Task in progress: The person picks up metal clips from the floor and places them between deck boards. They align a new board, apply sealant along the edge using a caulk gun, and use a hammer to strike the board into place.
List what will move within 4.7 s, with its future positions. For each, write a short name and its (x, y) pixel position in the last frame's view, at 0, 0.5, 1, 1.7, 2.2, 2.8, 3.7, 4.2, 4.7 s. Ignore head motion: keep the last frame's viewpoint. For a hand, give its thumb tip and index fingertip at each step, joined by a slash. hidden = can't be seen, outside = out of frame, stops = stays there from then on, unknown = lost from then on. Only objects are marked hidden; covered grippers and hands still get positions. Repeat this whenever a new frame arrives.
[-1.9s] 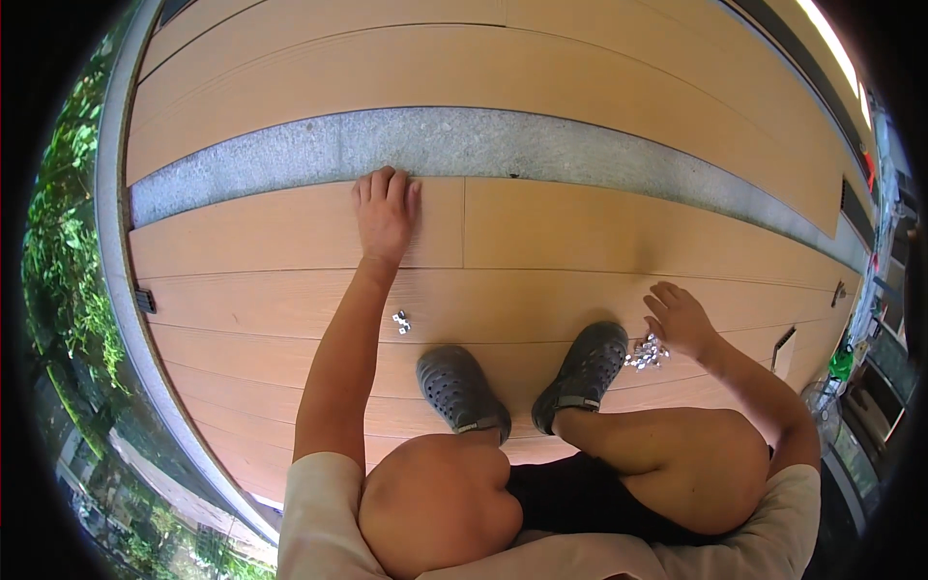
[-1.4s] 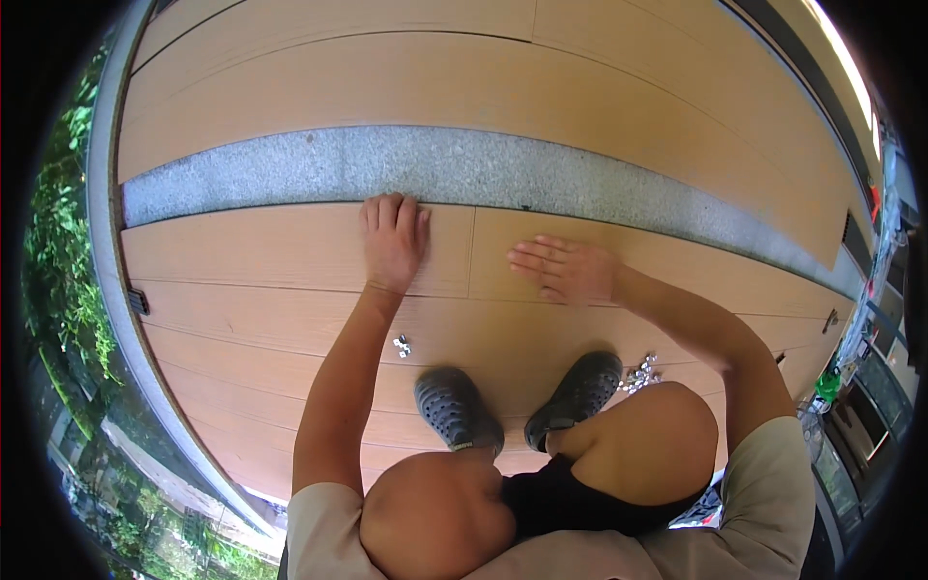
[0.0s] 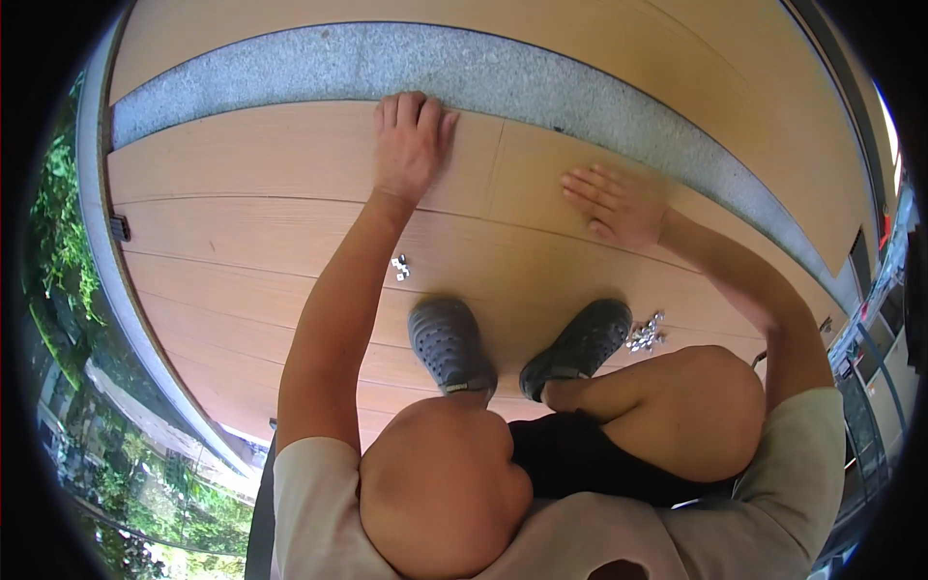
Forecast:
left hand: (453, 116)/(439, 106) (489, 161)/(456, 112) (477, 153)/(438, 106) (470, 134)/(430, 105) (479, 137)/(444, 103) (483, 133)/(470, 110) (462, 191)/(457, 154) (381, 276)/(377, 262) (402, 273)/(391, 254)

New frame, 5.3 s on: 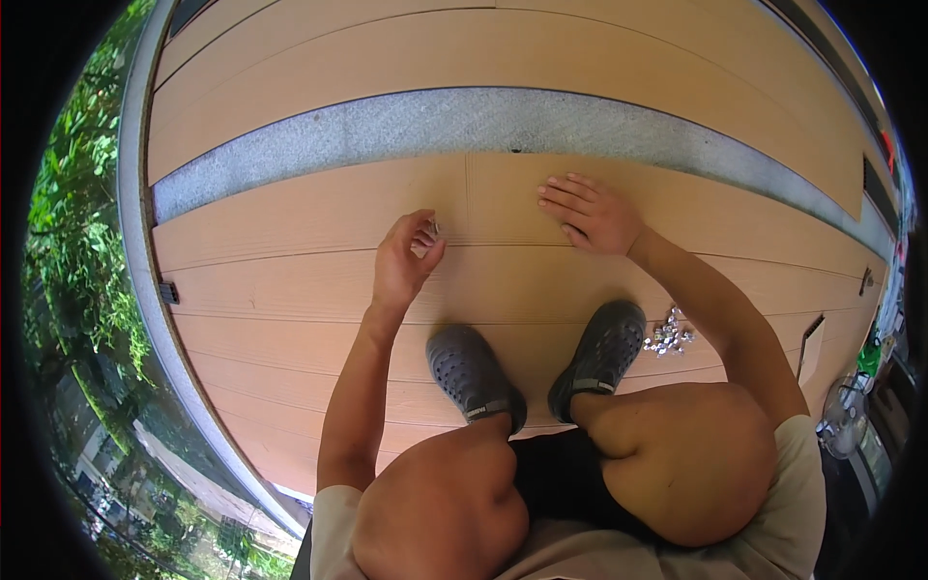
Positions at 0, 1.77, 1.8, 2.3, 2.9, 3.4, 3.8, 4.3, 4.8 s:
small metal deck clip: (432, 228) hidden hidden (469, 126) (469, 131) (469, 130) (470, 143) stops
left hand: (442, 240)/(433, 214) (462, 153)/(463, 129) (458, 154)/(464, 129) (463, 144)/(462, 125) (452, 138)/(462, 127) (453, 137)/(462, 128) (458, 149)/(472, 141) (454, 156)/(471, 150) (447, 160)/(470, 152)

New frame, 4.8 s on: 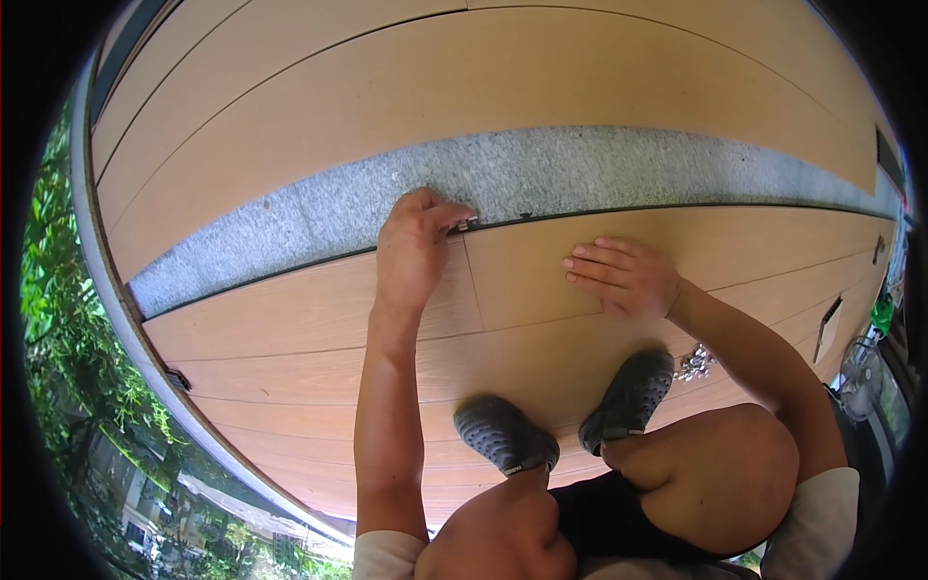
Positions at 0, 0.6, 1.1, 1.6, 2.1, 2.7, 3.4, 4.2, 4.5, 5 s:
left hand: (438, 228)/(465, 214) (439, 217)/(445, 204) (443, 231)/(468, 215) (442, 233)/(468, 215) (444, 234)/(468, 216) (441, 229)/(458, 210) (440, 204)/(443, 194) (443, 225)/(463, 211) stops

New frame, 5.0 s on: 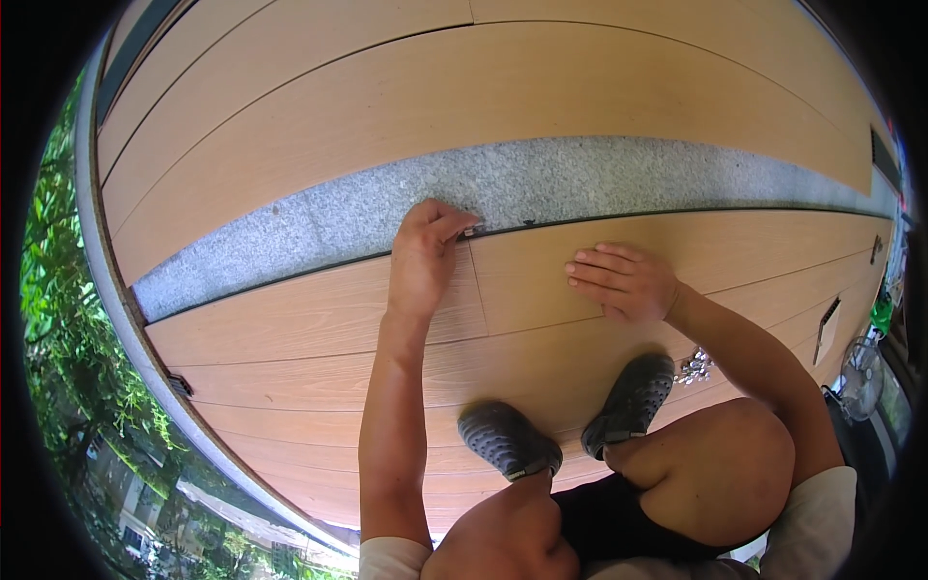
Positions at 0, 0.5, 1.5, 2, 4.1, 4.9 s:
small metal deck clip: (471, 231) (470, 222) (431, 184) (431, 184) (431, 184) hidden
left hand: (453, 227)/(471, 216) (448, 233)/(473, 218) (447, 350)/(438, 324) (455, 350)/(446, 320) unknown
right hand: (608, 290)/(581, 278) (607, 293)/(580, 278) (572, 306)/(560, 279) (700, 366)/(712, 343) (839, 530)/(838, 517) (863, 495)/(863, 485)

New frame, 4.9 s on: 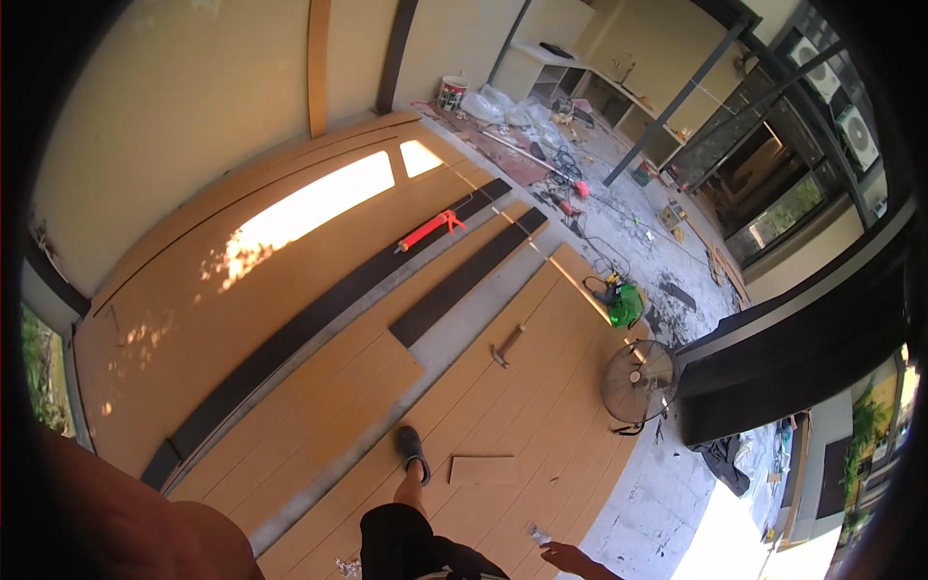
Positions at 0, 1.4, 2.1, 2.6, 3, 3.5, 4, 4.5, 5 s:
left hand: outside/(81, 457) (505, 429)/(494, 434) (488, 475)/(488, 478) (519, 392)/(519, 399) (521, 379)/(521, 386) (480, 426)/(479, 433) (429, 536)/(429, 539) (383, 550)/(371, 561) (372, 558)/(367, 565)
right hand: (550, 560)/(548, 552) (588, 333)/(584, 338) (561, 330)/(559, 335) (531, 287)/(530, 293) (531, 284)/(533, 289) (573, 313)/(575, 314) (511, 333)/(511, 335) (466, 295)/(462, 292) (497, 280)/(495, 281)

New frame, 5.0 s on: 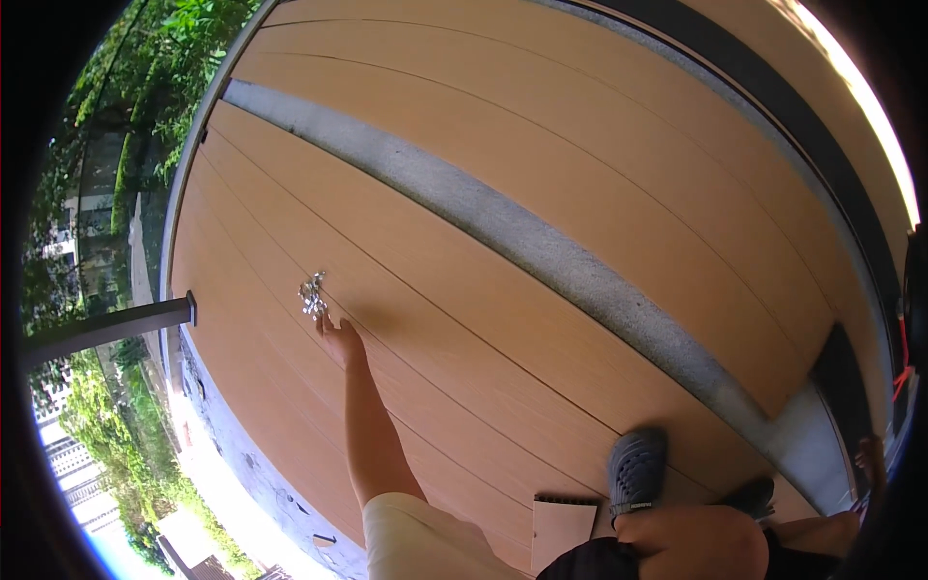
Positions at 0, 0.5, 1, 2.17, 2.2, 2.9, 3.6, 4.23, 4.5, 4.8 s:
small metal deck clip: hidden (542, 324) (710, 412) (727, 424) stops
left hand: (341, 318)/(326, 310) (527, 337)/(522, 323) (707, 409)/(706, 401) (725, 421)/(722, 416) stops
right hand: (860, 446)/(858, 440) (838, 435)/(835, 430) (766, 469)/(763, 458) (759, 451)/(754, 442) (759, 451)/(754, 442) (754, 440)/(751, 432) (738, 434)/(736, 428) stops

